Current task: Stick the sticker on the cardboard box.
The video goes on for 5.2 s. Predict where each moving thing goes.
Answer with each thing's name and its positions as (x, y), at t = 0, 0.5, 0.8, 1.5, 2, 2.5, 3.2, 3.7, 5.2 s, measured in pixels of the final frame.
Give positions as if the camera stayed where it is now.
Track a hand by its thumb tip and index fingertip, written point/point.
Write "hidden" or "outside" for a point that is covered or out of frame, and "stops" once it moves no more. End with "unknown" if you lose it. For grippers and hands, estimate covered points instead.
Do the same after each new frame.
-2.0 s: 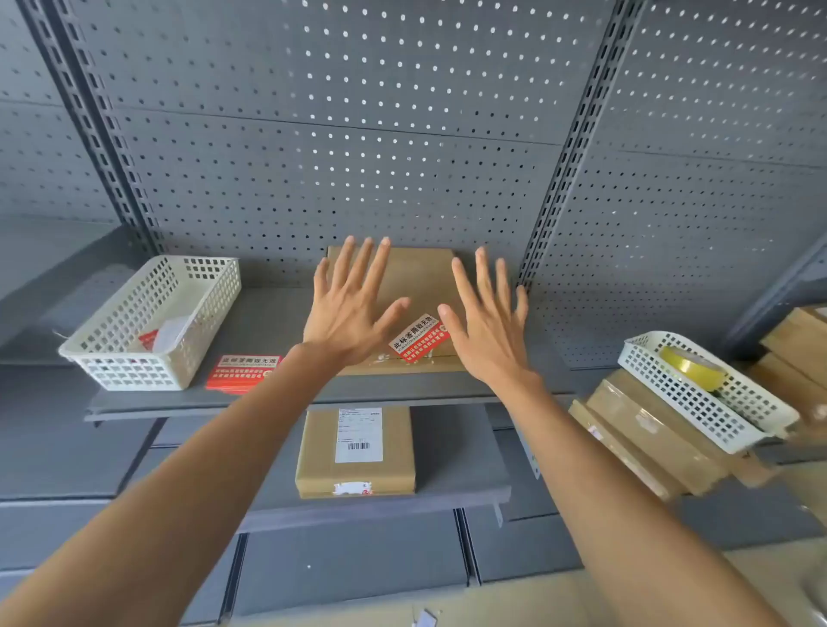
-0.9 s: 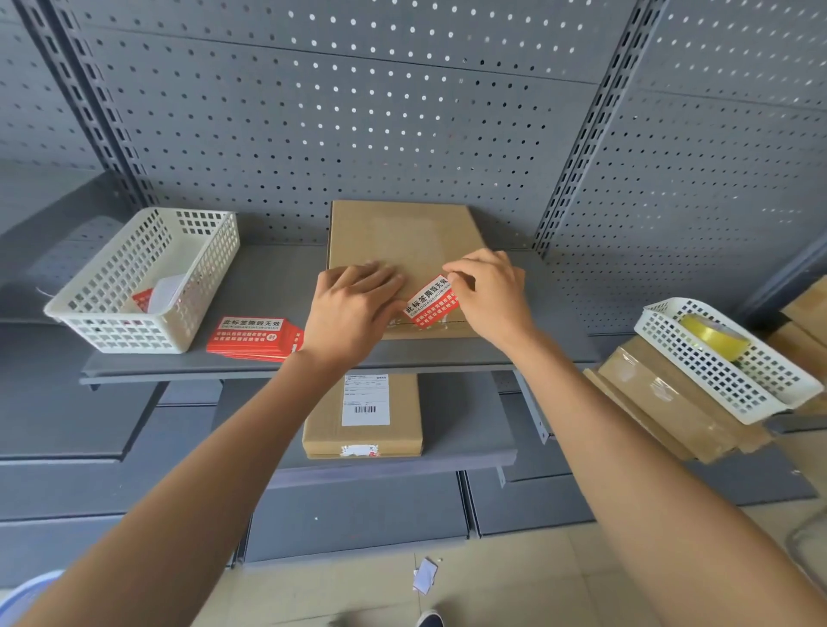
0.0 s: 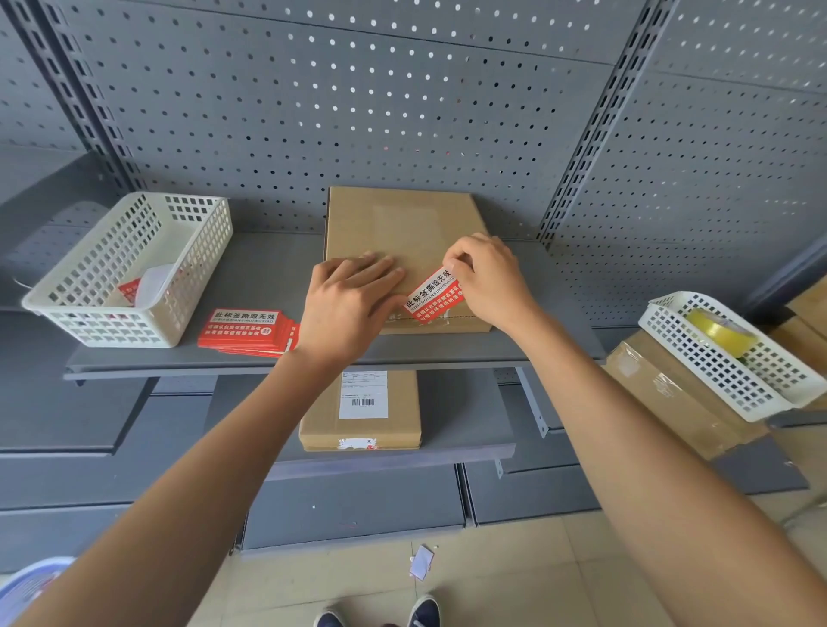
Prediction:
left hand: (400, 292)/(393, 270) (401, 293)/(393, 273) (401, 295)/(394, 274) (437, 266)/(437, 279) (437, 265)/(441, 273) (439, 263)/(439, 273) (447, 270)/(439, 275) (445, 273)/(433, 286) (439, 280)/(434, 281)
right hand: (454, 257)/(449, 269) (463, 257)/(452, 269) (461, 254)/(451, 267) (472, 254)/(463, 256) (474, 289)/(472, 288) (471, 286)/(469, 294) (472, 282)/(472, 301) (467, 283)/(474, 280) (456, 282)/(462, 286)

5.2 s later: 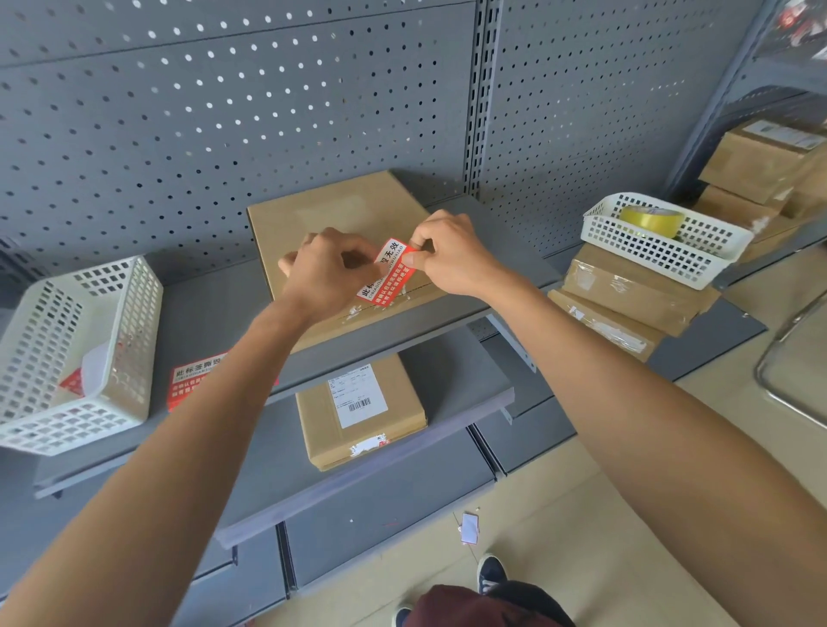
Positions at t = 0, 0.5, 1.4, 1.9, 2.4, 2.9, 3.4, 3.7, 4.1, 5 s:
right hand: (402, 257)/(410, 259) (410, 260)/(420, 247) (408, 261)/(412, 262) (413, 259)/(416, 259) (411, 254)/(423, 239) (406, 259)/(421, 240) (410, 263)/(411, 260) (401, 273)/(414, 266) (397, 261)/(400, 260) (403, 259)/(406, 264)

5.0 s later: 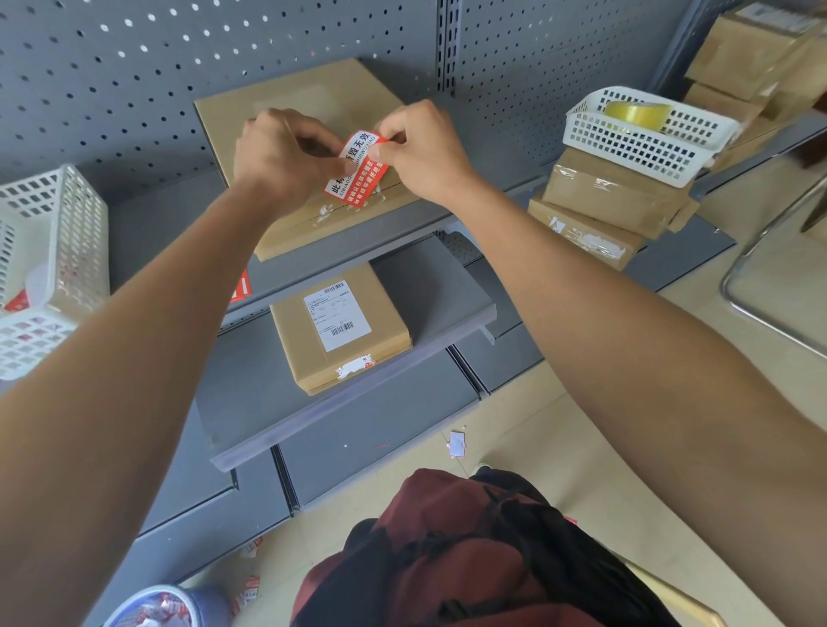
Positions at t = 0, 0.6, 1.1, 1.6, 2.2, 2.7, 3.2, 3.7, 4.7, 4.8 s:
left hand: (356, 167)/(344, 155) (356, 168)/(341, 160) (357, 167)/(342, 160) (354, 168)/(341, 162) (362, 166)/(343, 163) (346, 177)/(336, 161) (344, 181)/(338, 171) (345, 173)/(331, 171) (317, 224)/(294, 183) (320, 219)/(298, 177)
right hand: (374, 149)/(378, 157) (375, 150)/(375, 153) (375, 149)/(372, 144) (377, 150)/(371, 149) (353, 167)/(356, 130) (362, 169)/(361, 157) (369, 167)/(367, 149) (366, 159)/(371, 156) (378, 168)/(379, 167) (377, 158)/(378, 159)

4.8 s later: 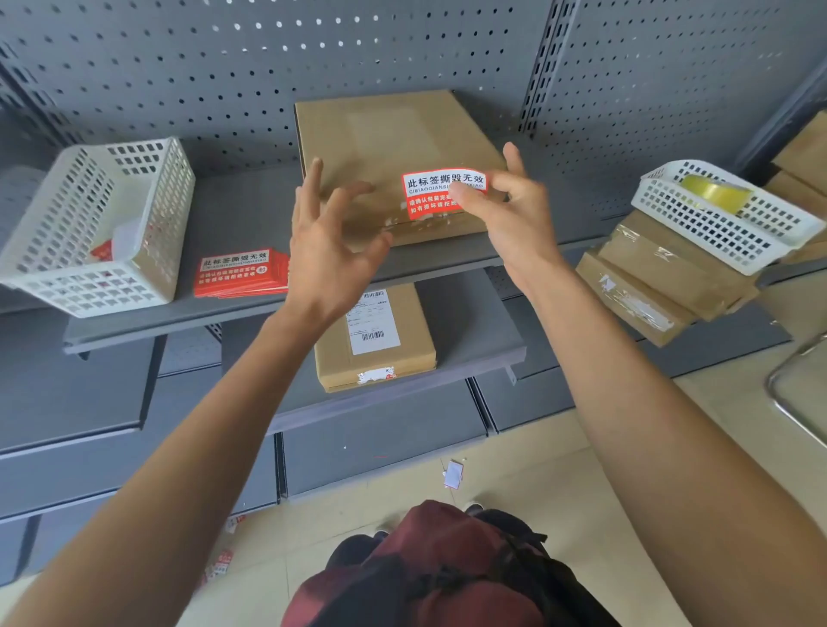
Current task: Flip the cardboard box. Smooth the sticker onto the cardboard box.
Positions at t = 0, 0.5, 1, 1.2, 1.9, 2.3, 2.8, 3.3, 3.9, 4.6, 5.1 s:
large flat cardboard box: (398, 167) (413, 141) (407, 85) (401, 72) (391, 60) (387, 61) (391, 62) (396, 63) stops
red and white sticker: (445, 193) (468, 75) outside outside outside outside (415, 12) (412, 23) (412, 26) (414, 35) (414, 34)
left hand: (386, 235)/(376, 192) (382, 162)/(372, 110) (378, 70)/(363, 16) (375, 25)/outside outside outside (369, 4)/outside (376, 13)/outside (373, 19)/outside (377, 25)/outside (374, 26)/outside
right hand: (453, 190)/(454, 191) (471, 60)/(466, 60) outside outside outside outside outside/(434, 18) (428, 9)/(438, 41) (426, 17)/(435, 43) (423, 21)/(441, 31) (423, 20)/outside

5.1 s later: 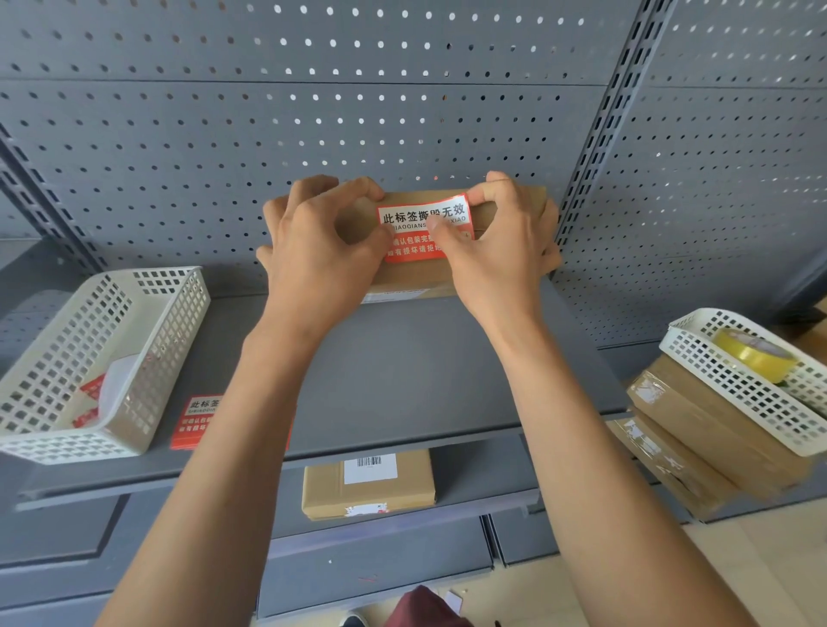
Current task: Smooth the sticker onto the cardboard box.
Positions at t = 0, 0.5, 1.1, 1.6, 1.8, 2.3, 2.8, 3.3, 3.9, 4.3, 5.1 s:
left hand: (385, 223)/(385, 193) (384, 213)/(384, 191) (379, 198)/(381, 192) (369, 203)/(381, 194) (359, 205)/(381, 192) (414, 225)/(383, 191) (393, 229)/(375, 187) (420, 233)/(379, 189) (389, 231)/(378, 184) (416, 179)/(385, 197) (385, 202)/(377, 189)
right hand: (436, 217)/(465, 199) (399, 195)/(457, 193) (433, 184)/(460, 196) (469, 187)/(463, 198) (480, 191)/(464, 198) (428, 206)/(473, 175) (460, 202)/(477, 172) (423, 214)/(470, 166) (461, 220)/(474, 167) (417, 194)/(473, 165) (469, 200)/(465, 173)

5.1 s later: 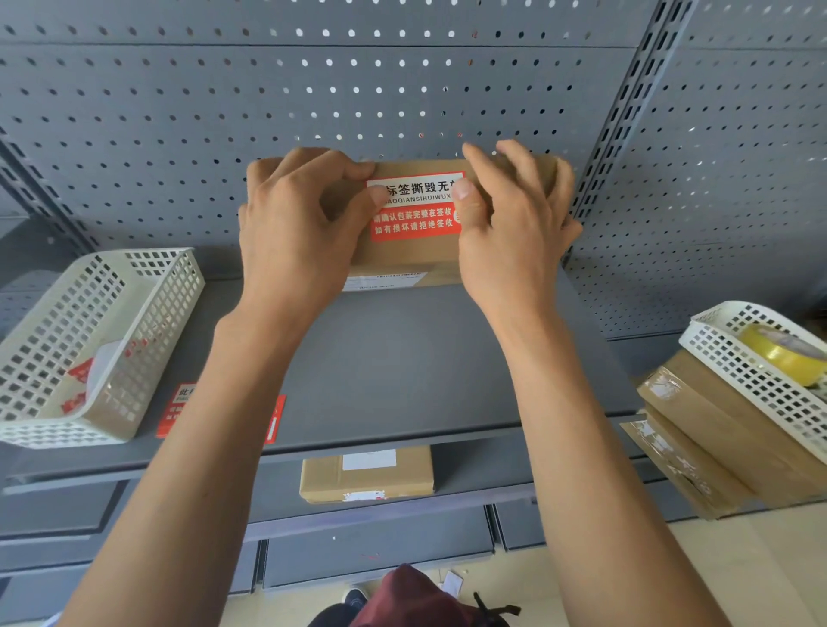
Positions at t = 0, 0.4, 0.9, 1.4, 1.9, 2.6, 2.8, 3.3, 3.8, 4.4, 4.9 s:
red and white sticker: (417, 206) (418, 212) (421, 213) (421, 215) (421, 216) (421, 215) (420, 218) (420, 219) (420, 221) stops
left hand: (373, 182)/(365, 167) (366, 188)/(366, 168) (372, 197)/(367, 164) (401, 257)/(371, 162) (404, 245)/(368, 161) (379, 237)/(368, 164) (360, 221)/(368, 163) (400, 244)/(368, 164) (380, 243)/(365, 171) (409, 213)/(369, 170) (381, 207)/(368, 171)
right hand: (468, 181)/(466, 149) (475, 184)/(467, 152) (459, 182)/(468, 151) (462, 236)/(475, 157) (407, 236)/(464, 155) (474, 233)/(484, 154) (498, 233)/(492, 157) (437, 232)/(483, 153) (477, 239)/(488, 162) (419, 194)/(484, 155) (472, 191)/(483, 161)

